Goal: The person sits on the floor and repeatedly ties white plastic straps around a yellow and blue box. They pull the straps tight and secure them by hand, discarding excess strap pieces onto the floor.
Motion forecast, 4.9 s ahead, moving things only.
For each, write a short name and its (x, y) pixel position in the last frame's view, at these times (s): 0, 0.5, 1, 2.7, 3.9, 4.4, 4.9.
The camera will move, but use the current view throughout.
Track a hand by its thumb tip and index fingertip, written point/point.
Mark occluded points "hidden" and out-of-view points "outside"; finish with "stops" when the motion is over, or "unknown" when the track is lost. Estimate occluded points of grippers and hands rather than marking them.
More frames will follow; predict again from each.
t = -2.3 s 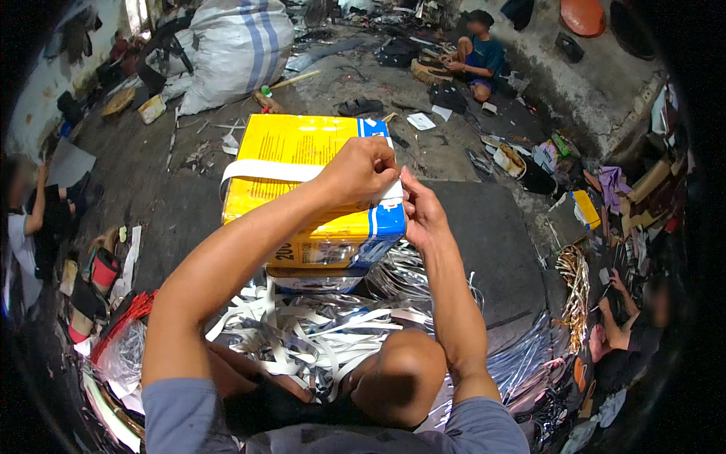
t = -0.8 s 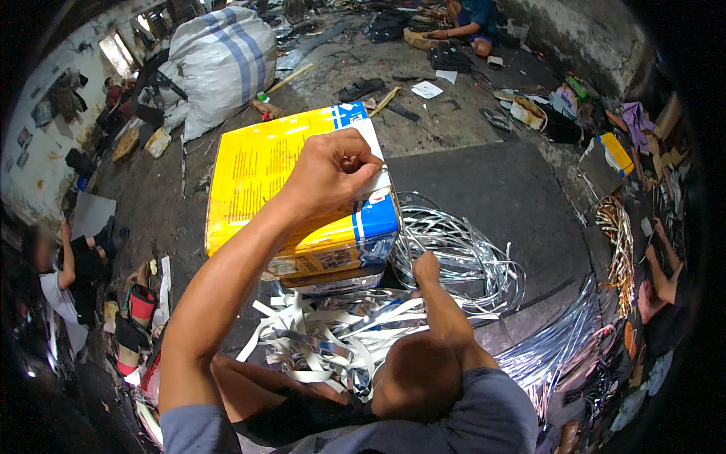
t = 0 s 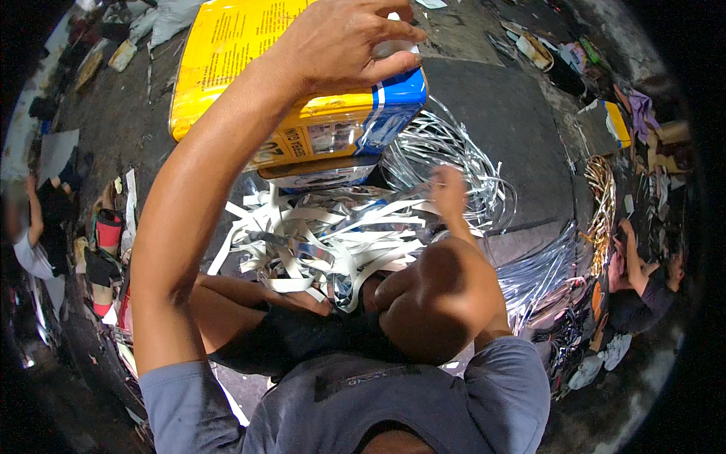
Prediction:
white and silver strap: hidden (384, 211) (374, 199) (211, 75) (219, 67) (227, 64) (241, 66)
left hand: (412, 57)/(414, 32) (376, 222)/(385, 180) (354, 232)/(354, 216) (376, 48)/(367, 42) (375, 34)/(373, 34) (397, 35)/(392, 35) (395, 35)/(389, 33)
right hand: (437, 183)/(439, 174) (378, 221)/(386, 210) (401, 174)/(390, 157) (396, 49)/(394, 36) (396, 28)/(411, 33) (418, 28)/(416, 43) (402, 31)/(403, 46)

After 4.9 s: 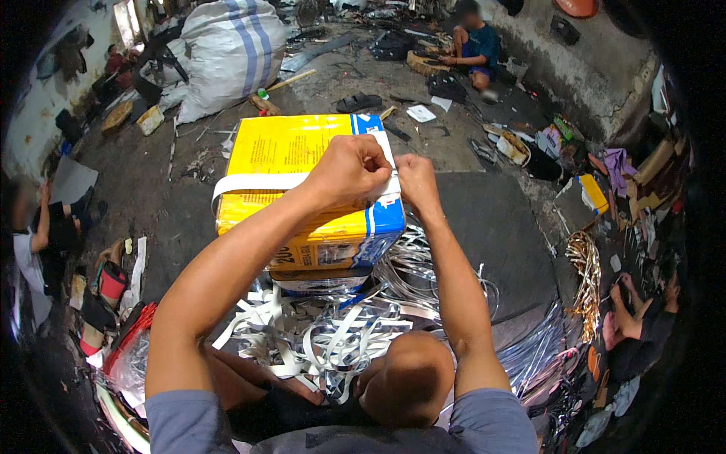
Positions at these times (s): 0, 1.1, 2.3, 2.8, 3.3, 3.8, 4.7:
white and silver strap: (267, 182) (393, 232) (459, 283) hidden hidden hidden hidden
white and silver strap: hidden hidden (313, 338) (323, 275) (281, 173) (245, 174) (250, 171)
left hand: (386, 172)/(382, 169) (384, 176)/(388, 174) (312, 351)/(313, 350) (290, 273)/(285, 270) (257, 157)/(254, 127) (368, 169)/(364, 165) (366, 166)/(363, 166)
right hand: (393, 160)/(394, 172) (398, 272)/(401, 273) (444, 276)/(444, 277) (353, 283)/(351, 289) (364, 164)/(369, 157) (383, 174)/(386, 164) (383, 167)/(385, 163)

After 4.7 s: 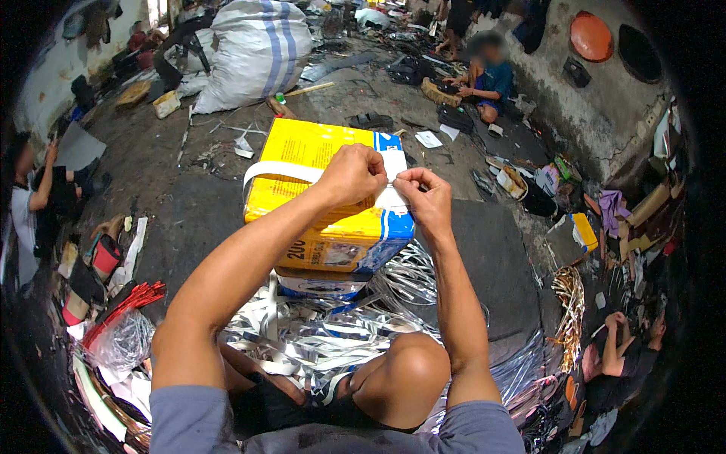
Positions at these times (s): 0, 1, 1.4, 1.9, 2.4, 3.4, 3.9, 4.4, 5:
white and silver strap: (275, 168) (281, 175) (284, 180) (298, 187) (388, 240) (460, 259) (393, 288) (408, 276) hidden
left hand: (382, 180)/(379, 180) (404, 185)/(400, 184) (399, 185)/(396, 183) (399, 184)/(397, 182) (395, 186)/(395, 185) (450, 271)/(452, 264) (298, 336)/(297, 346) (312, 323)/(306, 339) (311, 331)/(310, 327)
right hand: (397, 184)/(399, 180) (426, 173)/(414, 192) (406, 175)/(400, 186) (388, 232)/(385, 238) (385, 270)/(387, 275) (485, 202)/(485, 205) (495, 206)/(498, 213) (515, 193)/(517, 199) (494, 210)/(500, 218)

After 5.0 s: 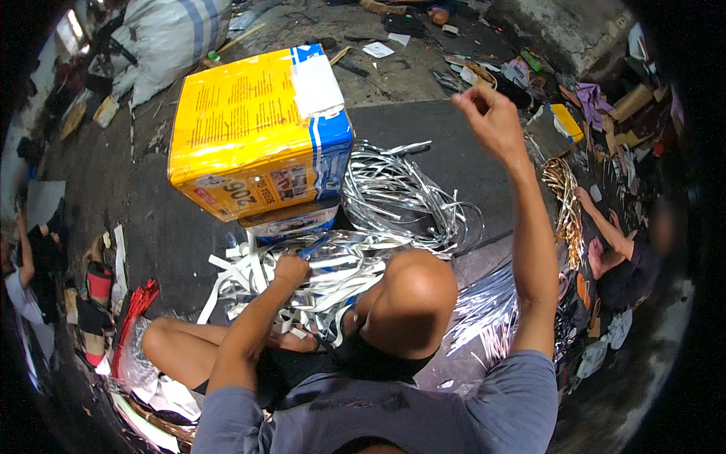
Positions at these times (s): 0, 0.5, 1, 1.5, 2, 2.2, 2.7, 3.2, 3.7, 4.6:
white and silver strap: (304, 254) (321, 263) (269, 237) (191, 197) (206, 128) (246, 111) (193, 122) (195, 122) (200, 121) (209, 128)
left hand: (303, 273)/(301, 269) (314, 242)/(310, 239) (277, 226)/(264, 201) (117, 198)/(107, 196) (127, 149)/(122, 152) (217, 84)/(222, 56) (322, 92)/(318, 85) (323, 100)/(324, 95) (325, 97)/(323, 93) (335, 99)/(331, 99)
right hand: (455, 98)/(465, 107) (336, 280)/(309, 217) (280, 277)/(265, 240) (287, 204)/(290, 211) (311, 105)/(312, 110) (314, 88)/(322, 71) (333, 94)/(334, 80) (340, 98)/(340, 92) (340, 95)/(343, 91) (349, 90)/(351, 105)

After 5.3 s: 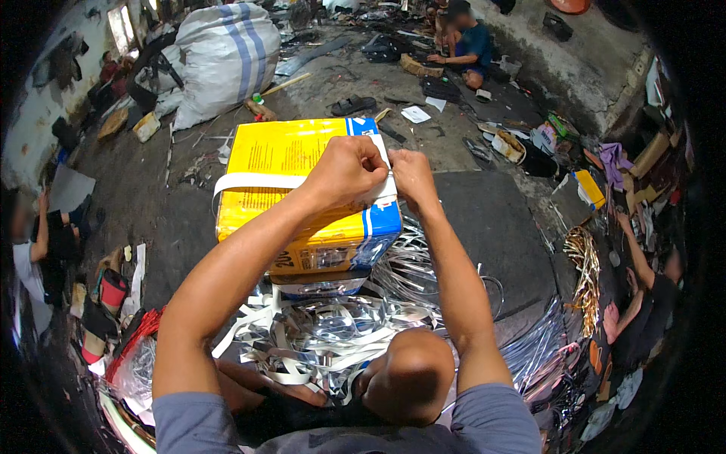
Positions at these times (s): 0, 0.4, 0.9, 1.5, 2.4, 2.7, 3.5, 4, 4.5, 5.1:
white and silver strap: (263, 180) (279, 188) (390, 235) (393, 234) hidden hidden hidden hidden hidden hidden
white and silver strap: hidden hidden hidden hidden (382, 301) (424, 272) (334, 274) (225, 231) (249, 161) (246, 165)
left hand: (381, 170)/(377, 167) (381, 171)/(377, 167) (381, 177)/(380, 176) (372, 195)/(387, 187) (397, 206)/(405, 184) (428, 286)/(448, 263) (302, 296)/(303, 276) (119, 201)/(115, 197) (325, 154)/(328, 128) (364, 167)/(362, 159)
right hand: (384, 152)/(384, 164) (384, 216)/(383, 224) (396, 268)/(402, 271) (408, 275)/(412, 277) (381, 300)/(388, 296) (406, 268)/(405, 264) (360, 280)/(364, 258) (336, 263)/(333, 269) (354, 163)/(363, 145) (378, 170)/(378, 159)

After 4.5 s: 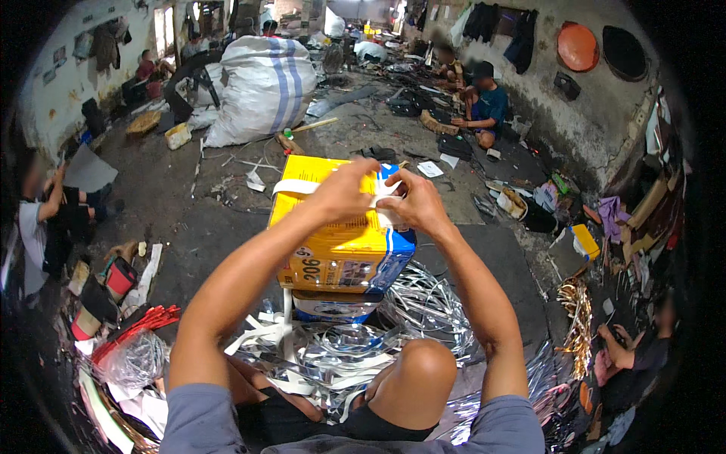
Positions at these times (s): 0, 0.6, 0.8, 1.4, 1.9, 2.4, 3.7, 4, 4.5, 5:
white and silver strap: (297, 186) (295, 188) (294, 190) (294, 189) (296, 192) (303, 195) (398, 271) (400, 271) (441, 323) hidden
left hand: (361, 191)/(366, 171) (391, 206)/(390, 199) (392, 211)/(390, 206) (391, 209)/(391, 207) (402, 209)/(399, 206) (406, 209)/(406, 207) (400, 212)/(400, 211) (400, 212)/(401, 211) (402, 222)/(412, 208) (407, 281)/(419, 269)
right hand: (383, 202)/(391, 188) (402, 209)/(403, 201) (402, 212)/(403, 205) (405, 211)/(409, 206) (411, 197)/(411, 210) (428, 190)/(414, 210) (399, 309)/(401, 313) (400, 313)/(406, 314) (448, 315)/(444, 321) (381, 345)/(381, 341)

